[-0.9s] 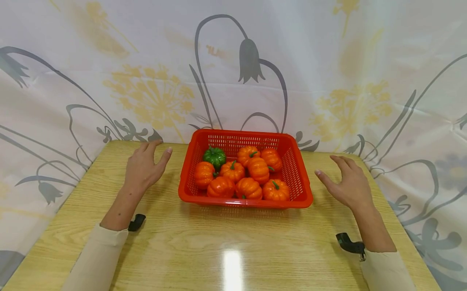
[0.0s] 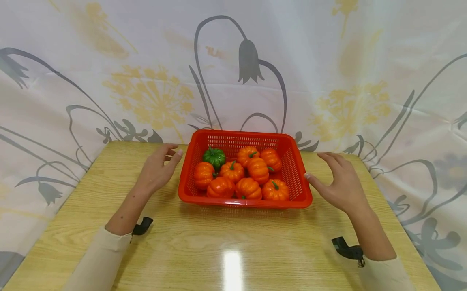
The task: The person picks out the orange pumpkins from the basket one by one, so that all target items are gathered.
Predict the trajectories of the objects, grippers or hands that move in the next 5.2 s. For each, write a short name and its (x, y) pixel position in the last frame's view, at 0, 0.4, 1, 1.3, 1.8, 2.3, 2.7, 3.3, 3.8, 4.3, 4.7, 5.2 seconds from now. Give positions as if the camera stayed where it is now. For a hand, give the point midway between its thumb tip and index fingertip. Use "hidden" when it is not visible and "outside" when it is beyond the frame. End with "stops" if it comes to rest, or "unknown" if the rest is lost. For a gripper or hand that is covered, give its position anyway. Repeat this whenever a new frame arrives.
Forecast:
orange toy pumpkin: (275, 191) (275, 191) (275, 191) (275, 191) (275, 191) (271, 190) (270, 190) (273, 188) (278, 180) (283, 171) (290, 162) (301, 153)
left hand: (183, 148) (191, 147) (196, 145) stops
right hand: (313, 166) (300, 166) (283, 172) (277, 172) (272, 182) (270, 186) (271, 187) (272, 186) (276, 179) (280, 171) (287, 161) (299, 149)

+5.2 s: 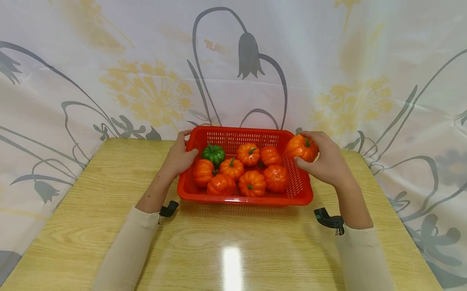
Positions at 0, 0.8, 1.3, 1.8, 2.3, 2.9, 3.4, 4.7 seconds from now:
orange toy pumpkin: (301, 150) (315, 143) (315, 147) (312, 151) (309, 154) stops
right hand: (299, 146) (314, 140) (313, 144) (311, 148) (309, 152) (307, 152) (309, 152) (303, 143)

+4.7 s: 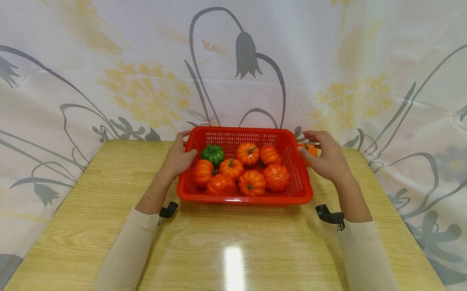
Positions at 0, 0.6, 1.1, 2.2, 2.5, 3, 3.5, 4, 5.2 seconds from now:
orange toy pumpkin: (276, 177) (276, 177) (276, 177) (272, 177) (272, 177) (273, 173) (280, 163) (293, 152) (315, 146)
right hand: (302, 142) (286, 153) (275, 166) (272, 179) (273, 179) (275, 174) (280, 163) (294, 151) (315, 145)

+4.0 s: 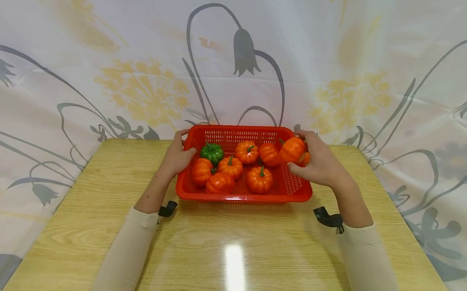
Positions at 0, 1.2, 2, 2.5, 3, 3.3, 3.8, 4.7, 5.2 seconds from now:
orange toy pumpkin: (293, 150) (314, 143) (323, 141) (328, 142) (332, 146) (333, 149) (331, 153) stops
right hand: (293, 149) (314, 143) (325, 141) (331, 141) (334, 146) (335, 148) (333, 152) (333, 152) (336, 148)

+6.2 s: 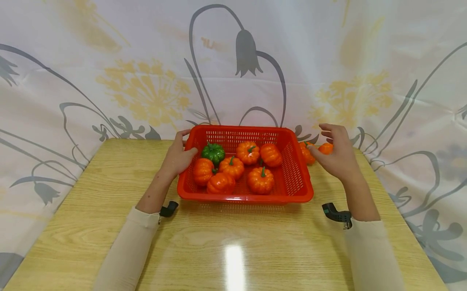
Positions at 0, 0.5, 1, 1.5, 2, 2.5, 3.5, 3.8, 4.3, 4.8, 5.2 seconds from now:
orange toy pumpkin: (260, 180) (260, 180) (260, 180) (260, 180) (260, 180) (261, 181) (260, 182) (260, 179) (265, 168) (277, 156) (297, 147)
right hand: (315, 137) (290, 148) (271, 163) (260, 175) (260, 179) (261, 180) (262, 181) (261, 178) (266, 168) (280, 156) (298, 147)

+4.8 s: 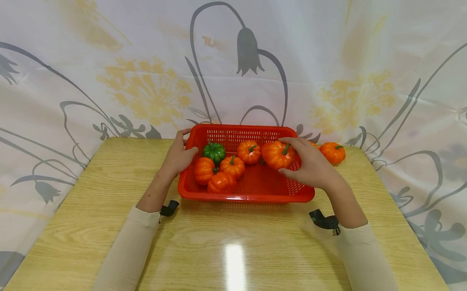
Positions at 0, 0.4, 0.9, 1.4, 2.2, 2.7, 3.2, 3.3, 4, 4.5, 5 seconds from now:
orange toy pumpkin: (278, 155) (298, 146) (314, 140) (329, 138) (347, 139) (356, 141) (361, 144) (362, 145) (361, 152) (359, 155) (358, 155)
right hand: (281, 156) (299, 147) (315, 140) (329, 137) (348, 137) (356, 139) (364, 142) (365, 144) (365, 151) (362, 155) (360, 155)

